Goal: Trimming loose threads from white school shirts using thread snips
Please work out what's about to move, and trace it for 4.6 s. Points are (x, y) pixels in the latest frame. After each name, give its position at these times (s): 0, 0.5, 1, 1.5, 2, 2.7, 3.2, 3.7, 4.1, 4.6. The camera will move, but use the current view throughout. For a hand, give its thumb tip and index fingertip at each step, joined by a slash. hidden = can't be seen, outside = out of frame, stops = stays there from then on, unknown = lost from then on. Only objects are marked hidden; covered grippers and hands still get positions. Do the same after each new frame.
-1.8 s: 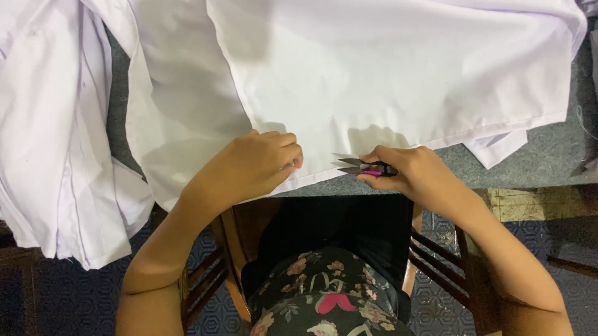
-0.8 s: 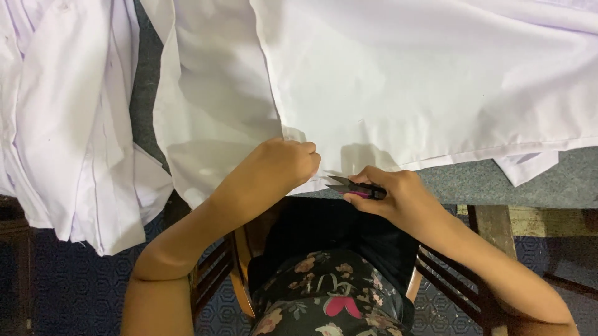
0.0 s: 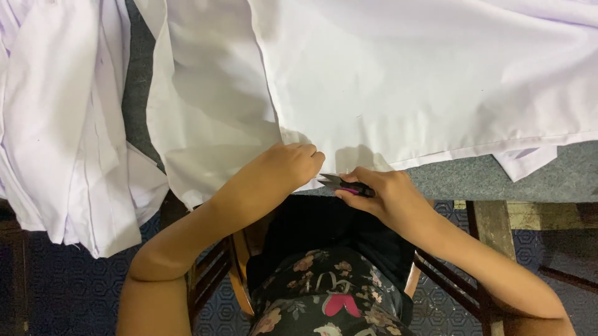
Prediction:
white school shirt with badge: (366, 93) (367, 95) (366, 96) (364, 94) (364, 94) (348, 91) (358, 88) (353, 83) (357, 82) (376, 55)
black and pink thread snips: (349, 186) (345, 185) (348, 189) (354, 213) (357, 232) (360, 210) (366, 110) (378, 125) (464, 205) outside
left hand: (296, 172)/(301, 176) (289, 167)/(301, 173) (285, 169)/(293, 176) (287, 217)/(267, 224) (187, 141)/(168, 122) (147, 137)/(147, 133) (144, 134)/(134, 140) (146, 131)/(130, 141) (159, 132)/(133, 135) (398, 133)/(380, 99)
right hand: (339, 197)/(346, 184) (336, 192)/(340, 183) (339, 197)/(344, 187) (353, 220)/(336, 184) (355, 239)/(333, 216) (358, 220)/(334, 183) (356, 116)/(361, 100) (377, 131)/(379, 121) (458, 211)/(446, 196) (594, 141)/outside

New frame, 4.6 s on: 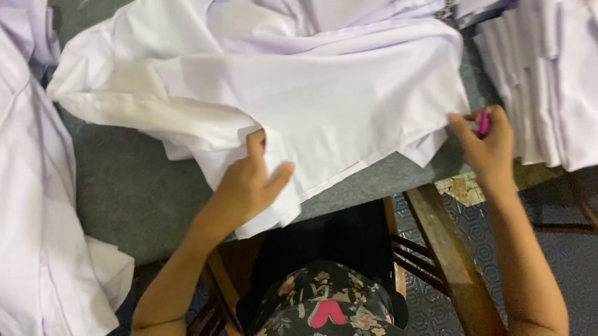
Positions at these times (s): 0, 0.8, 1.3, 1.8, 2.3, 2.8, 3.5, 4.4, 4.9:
white school shirt with badge: (280, 103) (252, 113) (236, 126) (231, 144) (220, 166) (260, 128) (280, 128) (305, 137) (330, 132)
black and pink thread snips: (482, 122) (447, 116) (395, 106) hidden hidden hidden hidden hidden hidden
left hand: (289, 168)/(270, 146) (236, 216)/(246, 186) (205, 240)/(210, 216) (81, 263)/(68, 243) (38, 108)/(35, 100) (245, 172)/(221, 137) (328, 163)/(329, 159) (403, 251)/(413, 242) (193, 165)/(180, 145)
right hand: (451, 118)/(479, 132) (425, 113)/(438, 118) (382, 114)/(397, 103) (469, 93)/(461, 96) (451, 127)/(494, 99) (404, 127)/(403, 108) (360, 148)/(362, 142) (326, 219)/(310, 175) (433, 143)/(422, 128)

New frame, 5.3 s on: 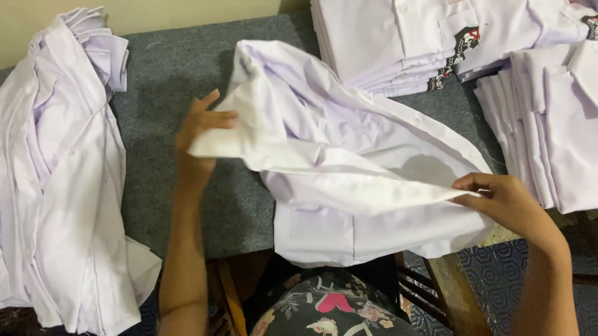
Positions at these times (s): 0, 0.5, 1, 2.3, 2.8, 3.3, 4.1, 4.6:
white school shirt with badge: (346, 163) (255, 193) (293, 195) (261, 71) (283, 83) (285, 88) (285, 89) (285, 93)
black and pink thread snips: hidden hidden hidden (408, 156) (408, 156) (408, 156) (423, 126) (424, 118)
left hand: (214, 130)/(227, 124) (18, 117)/(27, 130) (162, 145)/(119, 125) (78, 49)/(17, 26) (155, 120)/(113, 112) (198, 152)/(181, 159) (165, 147)/(177, 144) (178, 157)/(182, 155)
right hand: (456, 195)/(452, 193) (432, 222)/(435, 225) (431, 189)/(455, 161) unknown

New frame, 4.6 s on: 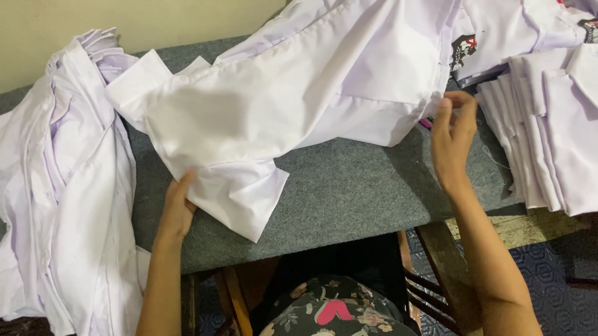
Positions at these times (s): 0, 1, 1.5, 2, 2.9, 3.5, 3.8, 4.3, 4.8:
white school shirt with badge: (290, 103) (303, 155) (310, 152) (310, 150) (311, 139) (313, 164) (311, 171) (312, 183) (313, 180)
left hand: (187, 166)/(190, 165) (165, 252)/(163, 243) (171, 263)/(168, 262) (157, 114)/(150, 100) (153, 97)/(132, 91) (123, 155)/(120, 139) (119, 155)/(123, 138) (112, 183)/(138, 167) (234, 88)/(208, 93)
right hand: (445, 103)/(446, 96) (443, 216)/(459, 215) (458, 214)/(468, 200) (452, 61)/(464, 45) outside (501, 96)/(494, 100) (485, 129)/(481, 131) (487, 148)/(471, 142) (457, 93)/(460, 98)

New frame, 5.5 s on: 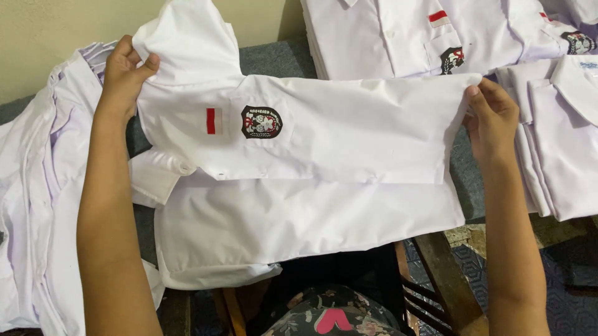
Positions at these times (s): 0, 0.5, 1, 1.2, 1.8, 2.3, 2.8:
white school shirt with badge: (304, 168) (300, 156) (301, 151) (303, 154) (295, 155) (299, 159) (291, 164)
left hand: (160, 54)/(150, 48) (130, 49)/(120, 31) (136, 56)/(140, 43) (139, 65)/(142, 49) (112, 137)/(125, 133) (156, 225)/(140, 223) (132, 244)/(141, 253)
right hand: (470, 87)/(470, 79) (452, 37)/(455, 28) (429, 16)/(429, 9) (430, 20)/(429, 4) (441, 95)/(434, 91) (439, 201)/(458, 200) (443, 199)/(447, 196)

